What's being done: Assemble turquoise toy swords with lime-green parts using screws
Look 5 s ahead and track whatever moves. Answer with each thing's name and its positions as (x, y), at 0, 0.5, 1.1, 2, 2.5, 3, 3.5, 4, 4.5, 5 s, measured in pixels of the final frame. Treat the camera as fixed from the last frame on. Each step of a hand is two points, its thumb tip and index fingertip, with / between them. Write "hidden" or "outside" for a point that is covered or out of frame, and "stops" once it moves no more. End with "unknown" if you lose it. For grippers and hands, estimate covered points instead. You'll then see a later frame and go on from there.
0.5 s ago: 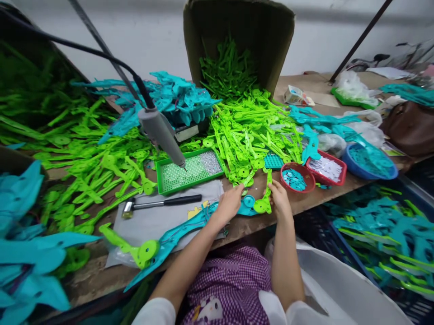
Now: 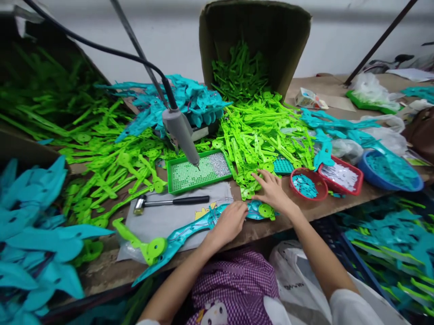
left hand: (247, 212)/(249, 214) (246, 215)/(248, 217) (248, 200)/(249, 201) (247, 208)/(246, 211) (247, 208)/(247, 211) (249, 201)/(250, 202) (246, 198)/(248, 191) (266, 202)/(266, 204) (267, 203)/(267, 204) (270, 200)/(269, 202)
right hand: (253, 196)/(252, 176) (257, 187)/(258, 175) (268, 197)/(270, 190) (266, 206)/(261, 199) (259, 211)/(258, 212) (249, 212)/(248, 207) (269, 203)/(270, 214) (273, 205)/(270, 204) (270, 201)/(267, 204) (272, 200)/(270, 200)

